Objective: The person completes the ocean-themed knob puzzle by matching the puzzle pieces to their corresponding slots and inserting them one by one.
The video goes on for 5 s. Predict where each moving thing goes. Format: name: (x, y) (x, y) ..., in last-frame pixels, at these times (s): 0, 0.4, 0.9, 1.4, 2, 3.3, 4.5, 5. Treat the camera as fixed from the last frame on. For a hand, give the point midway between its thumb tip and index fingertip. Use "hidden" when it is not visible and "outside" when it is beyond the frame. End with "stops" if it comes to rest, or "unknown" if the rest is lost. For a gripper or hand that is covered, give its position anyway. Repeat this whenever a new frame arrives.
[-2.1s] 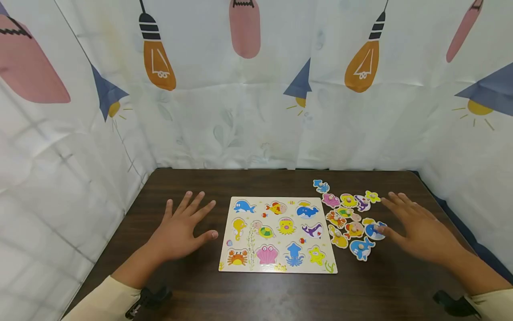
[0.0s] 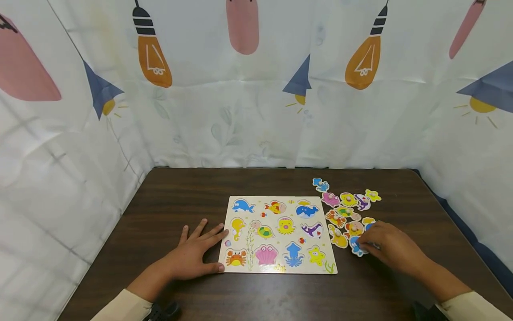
light blue dolphin puzzle piece: (359, 245) (352, 237) (341, 229) (331, 220) (318, 213) (293, 206) (273, 205) (266, 205)
right hand: (355, 251) (349, 245) (337, 235) (327, 227) (313, 219) (286, 212) (265, 209) (258, 208)

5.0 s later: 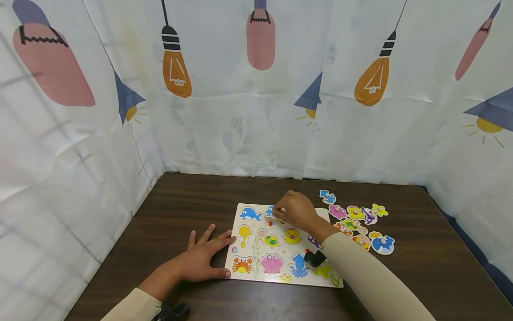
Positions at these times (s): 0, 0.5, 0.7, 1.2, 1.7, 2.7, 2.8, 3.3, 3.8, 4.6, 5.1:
light blue dolphin puzzle piece: (273, 212) (267, 212) (265, 211) (259, 213) (253, 213) stops
right hand: (265, 216) (259, 215) (256, 215) (251, 214) (246, 214) (239, 215) (238, 215) (238, 215) (250, 215) (275, 221) (294, 225)

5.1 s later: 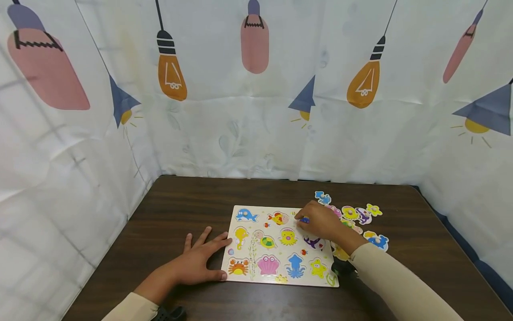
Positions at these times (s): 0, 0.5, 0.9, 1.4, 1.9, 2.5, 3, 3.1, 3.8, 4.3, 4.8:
orange and yellow fish puzzle piece: (356, 242) (356, 242) (356, 242) (356, 242) (356, 242) (355, 243) (354, 240) (353, 239) (342, 233) (331, 229) (320, 224)
right hand: (290, 226) (305, 230) (319, 231) (334, 237) (344, 242) (348, 246) (349, 246) (348, 244) (336, 238) (325, 233) (313, 228)

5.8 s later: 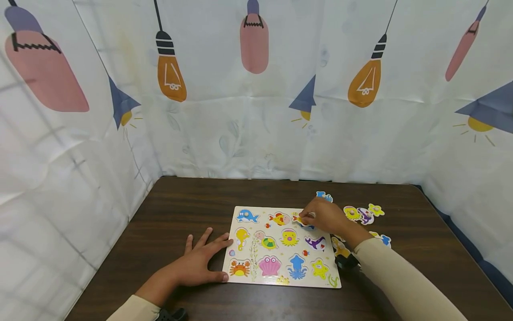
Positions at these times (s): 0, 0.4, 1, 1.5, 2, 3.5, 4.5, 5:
orange and yellow fish puzzle piece: (302, 219) (295, 219) (286, 218) (281, 218) stops
right hand: (294, 223) (287, 222) (278, 222) (273, 222) (269, 222) (304, 225) (346, 233) (363, 239)

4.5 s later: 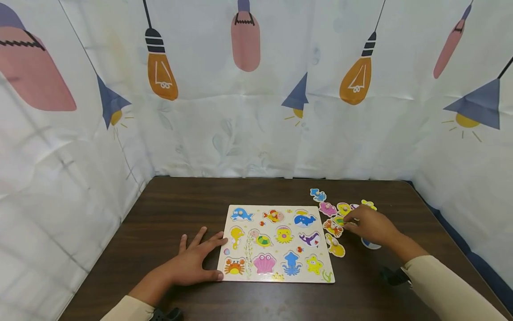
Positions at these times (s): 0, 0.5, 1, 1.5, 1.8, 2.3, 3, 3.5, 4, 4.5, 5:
blue whale puzzle piece with yellow spout: (371, 243) (371, 243) (370, 238) (366, 234) (358, 231) (344, 225) (327, 223) (319, 221) (309, 219) (303, 219) (303, 219)
right hand: (339, 229) (356, 235) (365, 242) (363, 239) (354, 235) (340, 230) (323, 228) (314, 226) (304, 224) (297, 223) (296, 222)

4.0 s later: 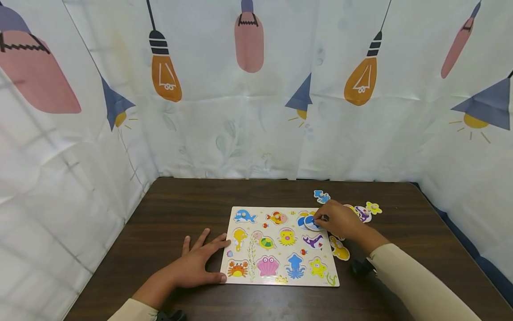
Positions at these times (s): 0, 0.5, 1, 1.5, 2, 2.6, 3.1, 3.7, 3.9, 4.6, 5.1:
yellow seahorse puzzle piece: (340, 249) (340, 249) (340, 249) (340, 249) (340, 249) (340, 249) (347, 250) (347, 248) (341, 243) (307, 234) (290, 235)
right hand: (308, 226) (301, 225) (299, 224) (305, 225) (321, 228) (331, 249) (339, 254) (341, 252) (334, 249) (299, 240) (283, 240)

